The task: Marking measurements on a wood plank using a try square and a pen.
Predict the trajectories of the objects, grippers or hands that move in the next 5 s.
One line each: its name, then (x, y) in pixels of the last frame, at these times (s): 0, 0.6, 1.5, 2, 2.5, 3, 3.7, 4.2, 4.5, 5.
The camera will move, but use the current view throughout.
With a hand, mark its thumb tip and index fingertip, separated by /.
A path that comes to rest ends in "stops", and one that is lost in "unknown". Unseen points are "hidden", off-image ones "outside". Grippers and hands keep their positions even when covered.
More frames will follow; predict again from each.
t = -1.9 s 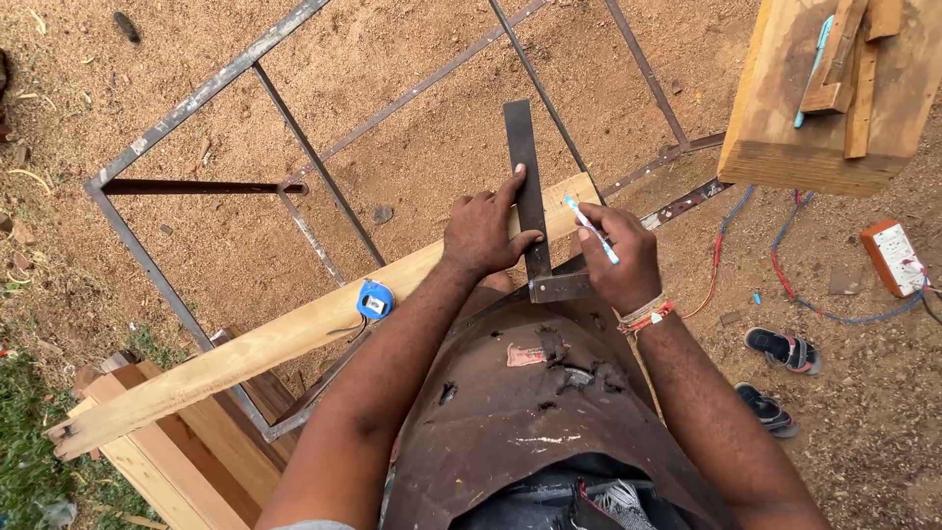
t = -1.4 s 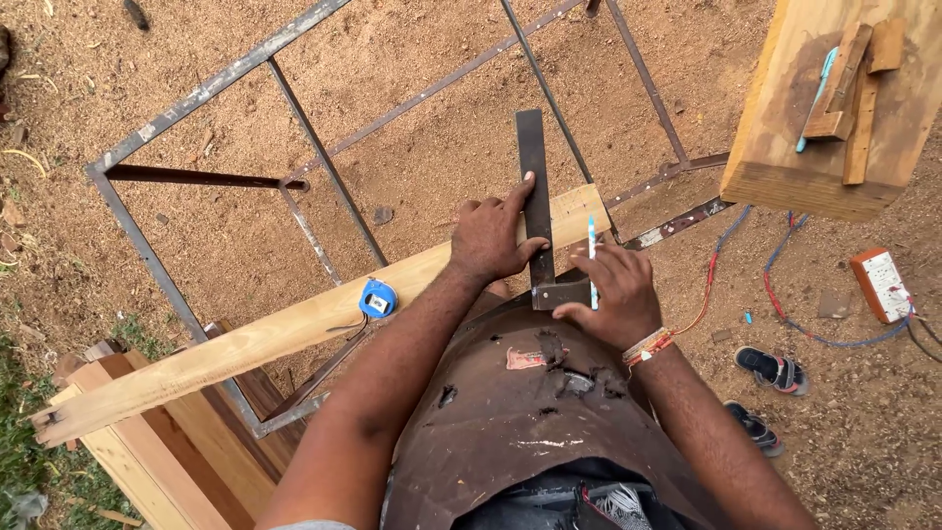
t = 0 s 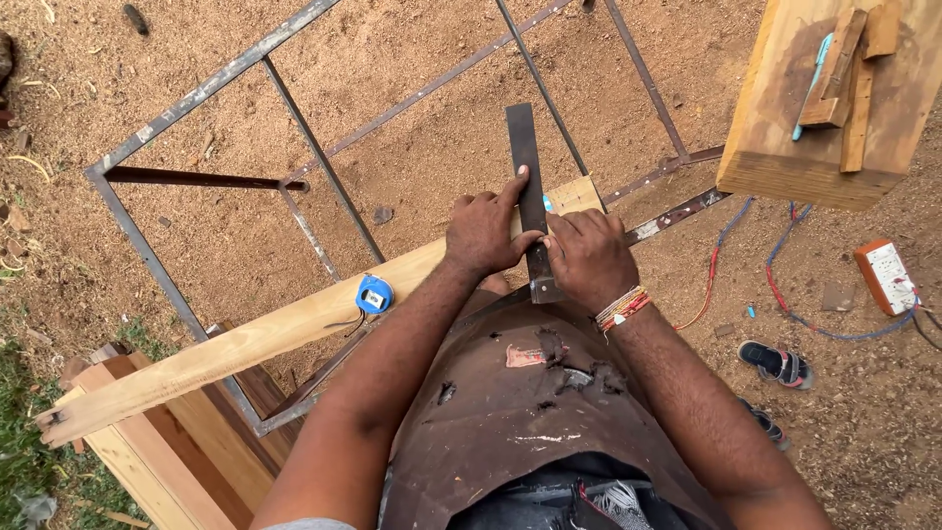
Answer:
blue and white pen: (551, 209) (551, 219) (616, 235) (626, 203) (634, 197) (633, 197) (573, 167) (574, 199) (578, 199) (622, 212)
left hand: (543, 240)/(520, 170) (542, 240)/(519, 168) (533, 231)/(497, 167) (547, 224)/(495, 164) (553, 225)/(494, 177) (551, 225)/(494, 176) (554, 224)/(495, 174) (551, 225)/(494, 177) (552, 224)/(495, 178) (543, 224)/(492, 178)
right hand: (548, 242)/(551, 216) (555, 252)/(551, 229) (597, 253)/(601, 245) (613, 227)/(612, 220) (621, 222)/(622, 214) (618, 223)/(621, 219) (591, 183)/(569, 163) (570, 205)/(557, 195) (572, 204)/(559, 192) (605, 237)/(615, 234)

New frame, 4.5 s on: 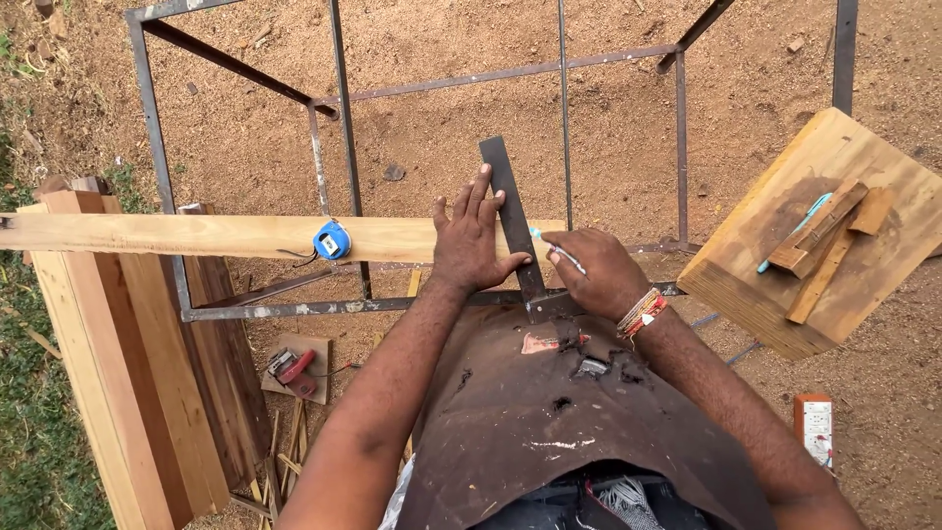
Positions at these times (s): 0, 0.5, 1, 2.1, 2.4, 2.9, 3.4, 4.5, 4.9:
blue and white pen: (559, 252) (592, 278) (587, 280) (609, 286) (611, 286) (611, 287) (612, 287) (564, 267) (568, 266)
left hand: (527, 260)/(495, 195) (519, 256)/(493, 194) (510, 259)/(487, 195) (532, 259)/(521, 188) stops
right hand: (552, 254)/(546, 237) (567, 293)/(577, 294) (559, 301)/(570, 293) (583, 303)/(591, 300) (583, 304)/(591, 301) (582, 304)/(590, 303) (583, 303)/(591, 302) (555, 272)/(553, 255) (559, 272)/(559, 248)

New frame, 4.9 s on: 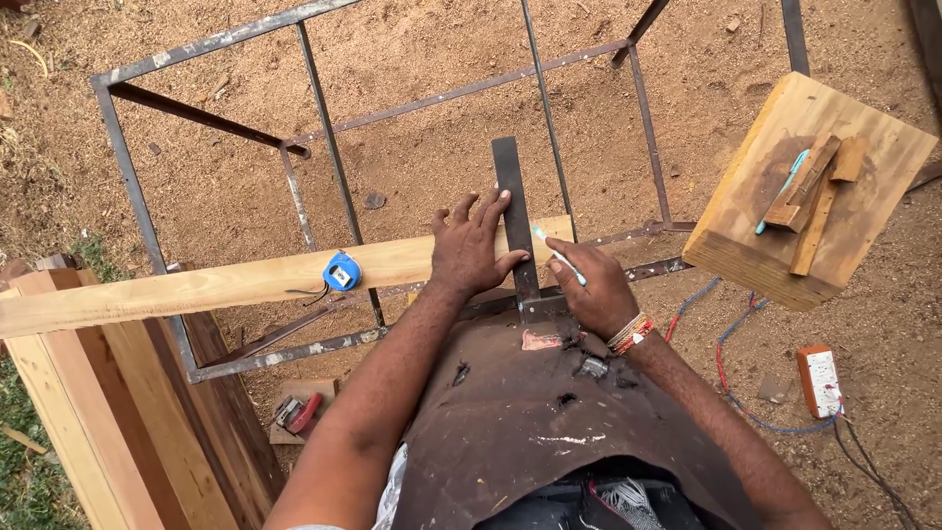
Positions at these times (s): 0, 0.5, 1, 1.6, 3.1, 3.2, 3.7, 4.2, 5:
blue and white pen: (561, 258) (606, 277) (609, 261) (616, 245) (616, 243) (615, 249) (576, 292) (552, 298) (553, 302)
left hand: (526, 259)/(503, 195) (527, 259)/(502, 194) (523, 255)/(491, 196) (527, 251)/(487, 198) (532, 252)/(489, 196) (531, 251)/(491, 193) (521, 252)/(522, 178) (511, 242)/(527, 172) (516, 244)/(530, 176)
right hand: (554, 264)/(550, 242) (586, 289)/(587, 284) (590, 276)/(592, 269) (597, 262)/(599, 257) (598, 261)/(603, 256) (594, 265)/(599, 264) (555, 308)/(560, 301) (532, 309)/(535, 303) (532, 312)/(535, 306)

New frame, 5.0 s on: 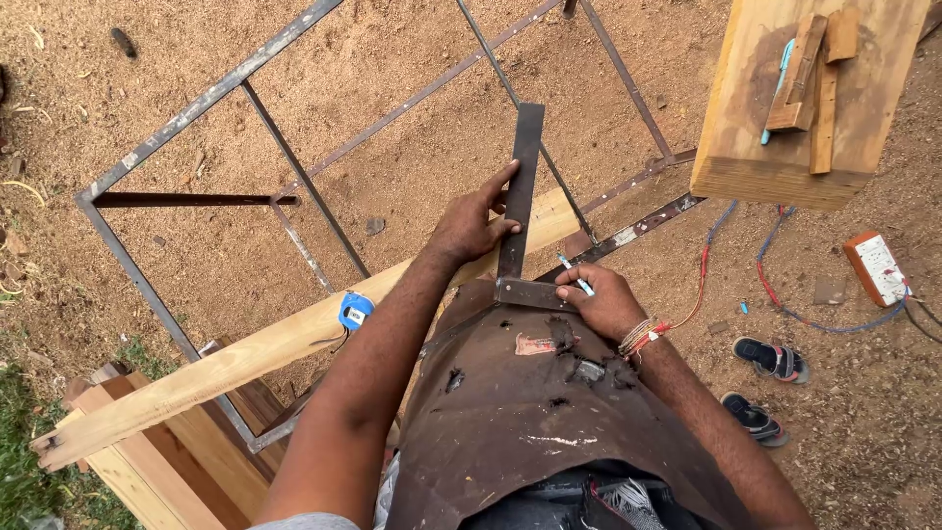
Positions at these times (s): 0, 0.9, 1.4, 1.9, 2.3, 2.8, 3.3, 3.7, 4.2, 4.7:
dark metal try square: (518, 209) (517, 209) (514, 211) (514, 213) (515, 211) (519, 211) (505, 205) (494, 222) (501, 218) (500, 216)
blue and white pen: (577, 277) (578, 276) (571, 252) (547, 252) (544, 256) (590, 265) (626, 192) (594, 157) (592, 139) (593, 137)
left hand: (521, 231)/(515, 161) (521, 232)/(513, 161) (519, 235)/(511, 165) (518, 238)/(511, 168) (519, 235)/(513, 165) (523, 235)/(515, 165) (517, 242)/(470, 191) (526, 232)/(446, 191) stops
right hand: (558, 293)/(560, 286) (558, 292)/(561, 285) (563, 255)/(561, 233) (538, 257)/(538, 233) (535, 260)/(537, 239) (562, 285)/(564, 271) (594, 231)/(601, 207) (583, 206)/(587, 177) (585, 192)/(587, 165) (585, 190)/(588, 164)

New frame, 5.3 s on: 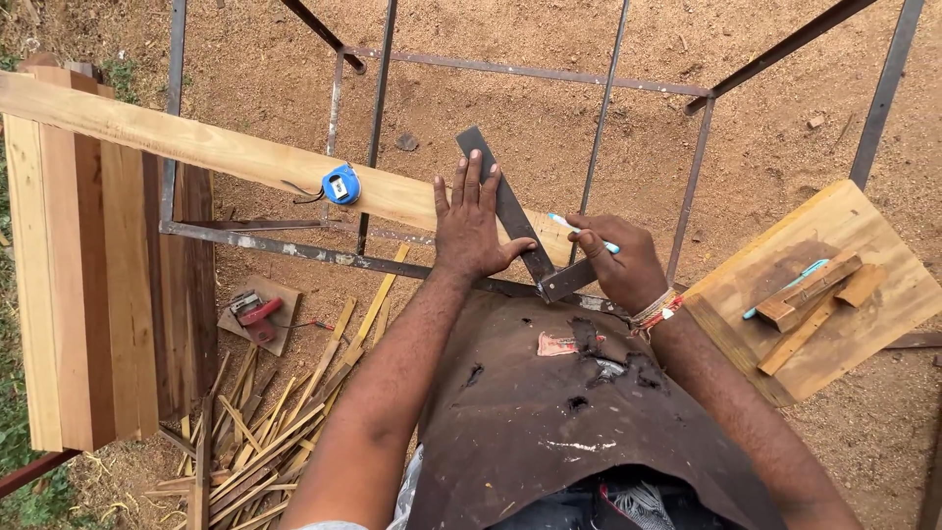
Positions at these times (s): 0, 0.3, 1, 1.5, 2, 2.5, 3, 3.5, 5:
dark metal try square: (514, 219) (513, 219) (513, 216) (514, 210) (532, 204) (535, 203) (535, 202) (537, 204) (549, 205)
blue and white pen: (584, 234) (567, 241) (601, 222) (644, 254) (620, 304) (608, 314) (605, 315) (591, 320) (609, 306)
left hand: (535, 247)/(489, 166) (533, 248)/(490, 166) (534, 246)/(490, 165) (533, 241)/(496, 158) (528, 243)/(537, 152) (528, 244)/(545, 150) (527, 244)/(547, 152) (527, 241)/(557, 154) (525, 237)/(578, 163)
right hand: (579, 232)/(570, 217) (561, 243)/(555, 230) (586, 229)/(586, 209) (611, 255)/(617, 238) (591, 291)/(601, 285) (584, 298)/(594, 290) (582, 299)/(591, 291) (567, 303)/(575, 300) (598, 301)/(608, 285)

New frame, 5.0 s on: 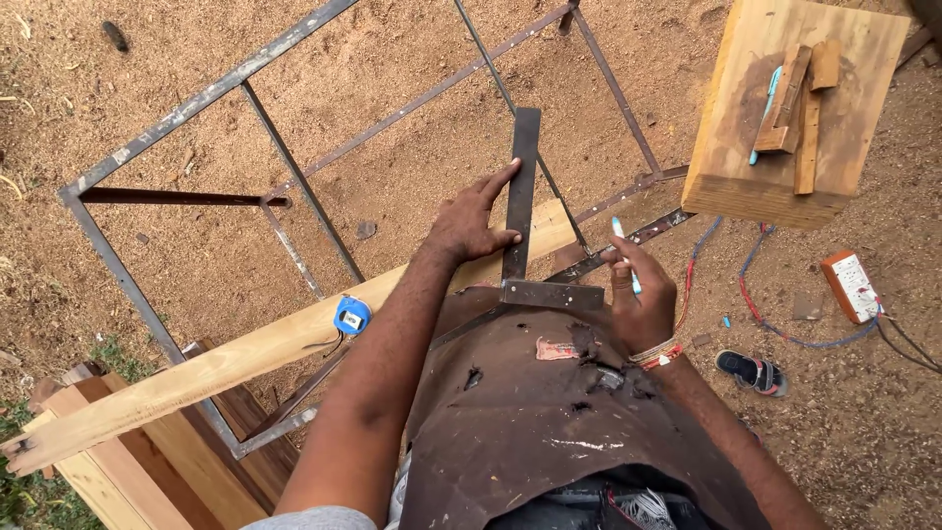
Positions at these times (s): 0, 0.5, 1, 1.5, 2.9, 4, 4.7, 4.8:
dark metal try square: (520, 211) (521, 211) (520, 212) (521, 211) (525, 206) (492, 217) stops
blue and white pen: (626, 255) (583, 278) (584, 278) (565, 261) (594, 273) (609, 164) (613, 157) (613, 156)
left hand: (520, 248)/(517, 163) (525, 247)/(521, 165) (524, 247)/(519, 164) (524, 245)/(519, 164) (526, 243)/(522, 161) (521, 235)/(450, 191) stops
right hand: (614, 258)/(613, 238) (553, 313)/(567, 278) (553, 311)/(567, 282) (560, 266)/(556, 244) (573, 288)/(576, 274) (596, 199)/(597, 179) stops

